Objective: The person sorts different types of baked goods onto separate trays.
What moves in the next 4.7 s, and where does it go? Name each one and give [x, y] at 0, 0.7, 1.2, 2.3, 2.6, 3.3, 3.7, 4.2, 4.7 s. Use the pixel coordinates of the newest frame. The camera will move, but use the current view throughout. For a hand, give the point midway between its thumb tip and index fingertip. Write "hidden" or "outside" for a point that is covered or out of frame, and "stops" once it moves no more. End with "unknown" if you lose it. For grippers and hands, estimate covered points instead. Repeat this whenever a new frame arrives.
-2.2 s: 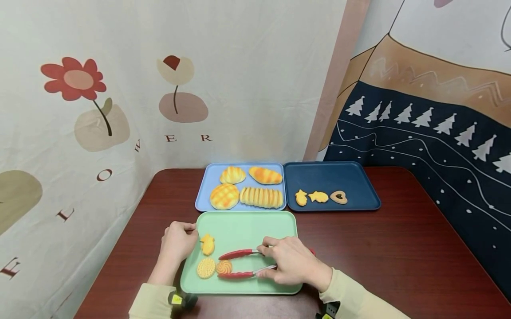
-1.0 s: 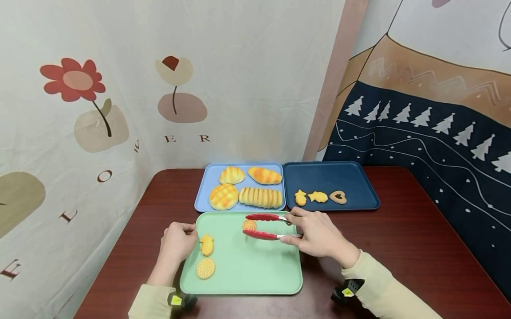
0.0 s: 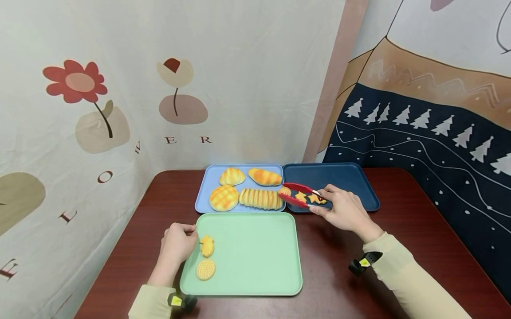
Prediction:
red-tipped metal tongs: [305, 197] [313, 189] [318, 187] [303, 193] [291, 198] [263, 220] [251, 229] [242, 235] [238, 241]
small orange swirl cookie: [285, 191] [296, 184] [302, 183] stops
right hand: [307, 201] [314, 192] [319, 189] [301, 197] [289, 203] [260, 222] [248, 230] [238, 237] [233, 241]

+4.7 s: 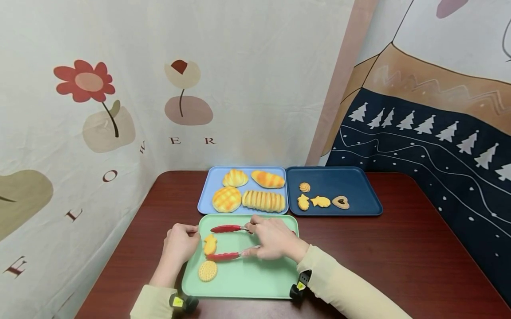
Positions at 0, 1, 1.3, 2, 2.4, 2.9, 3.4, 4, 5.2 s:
red-tipped metal tongs: [240, 242] [238, 241] [236, 241] [242, 237] [254, 231] [272, 216] [295, 202] [310, 197] [335, 191]
yellow fish-shaped cookie: [210, 245] [208, 243] [208, 243] [214, 239] [226, 230] [246, 214] [272, 198] [290, 191] [318, 183]
right hand: [236, 243] [233, 242] [231, 241] [239, 239] [251, 232] [271, 219] [296, 206] [313, 201] [337, 193]

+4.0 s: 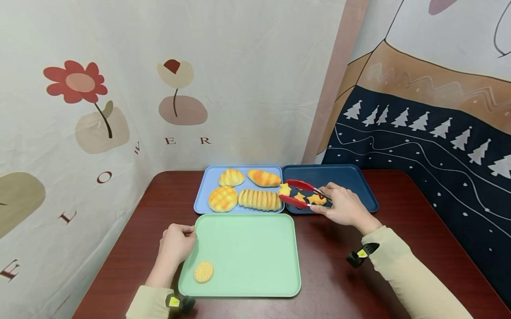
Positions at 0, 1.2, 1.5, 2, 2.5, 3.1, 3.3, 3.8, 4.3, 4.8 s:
red-tipped metal tongs: [306, 196] [331, 189] [332, 188] [334, 187] [333, 183] [309, 192] [299, 195] [277, 215] [255, 237] [243, 251]
yellow fish-shaped cookie: [285, 190] [313, 181] [314, 181] [310, 182] stops
right hand: [308, 199] [333, 191] [335, 190] [337, 189] [335, 188] [310, 196] [302, 201] [276, 217] [254, 239] [242, 252]

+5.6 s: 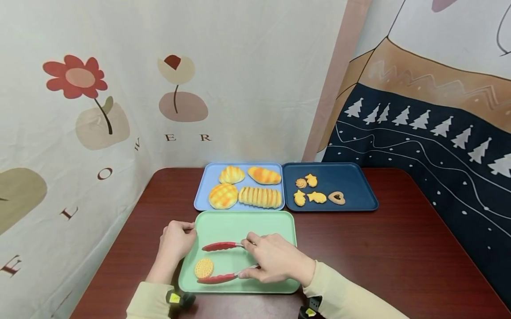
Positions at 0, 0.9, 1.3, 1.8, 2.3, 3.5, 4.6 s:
red-tipped metal tongs: [236, 261] [234, 263] [234, 261] [241, 256] [253, 242] [302, 202] [330, 188]
round yellow biscuit: [204, 268] [204, 268] [204, 265] [210, 258] [222, 242] [277, 196] [311, 180]
right hand: [234, 263] [233, 266] [234, 265] [241, 259] [252, 245] [304, 207] [335, 194]

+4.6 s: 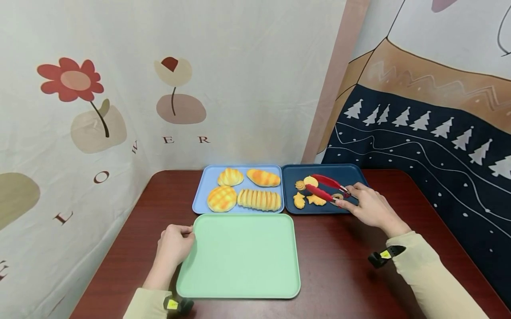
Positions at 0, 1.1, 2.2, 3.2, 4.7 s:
red-tipped metal tongs: [330, 191] [348, 190] [349, 189] [343, 193] [332, 237]
round yellow biscuit: [311, 183] [328, 182] stops
right hand: [335, 196] [349, 195] [351, 193] [345, 199] [330, 241]

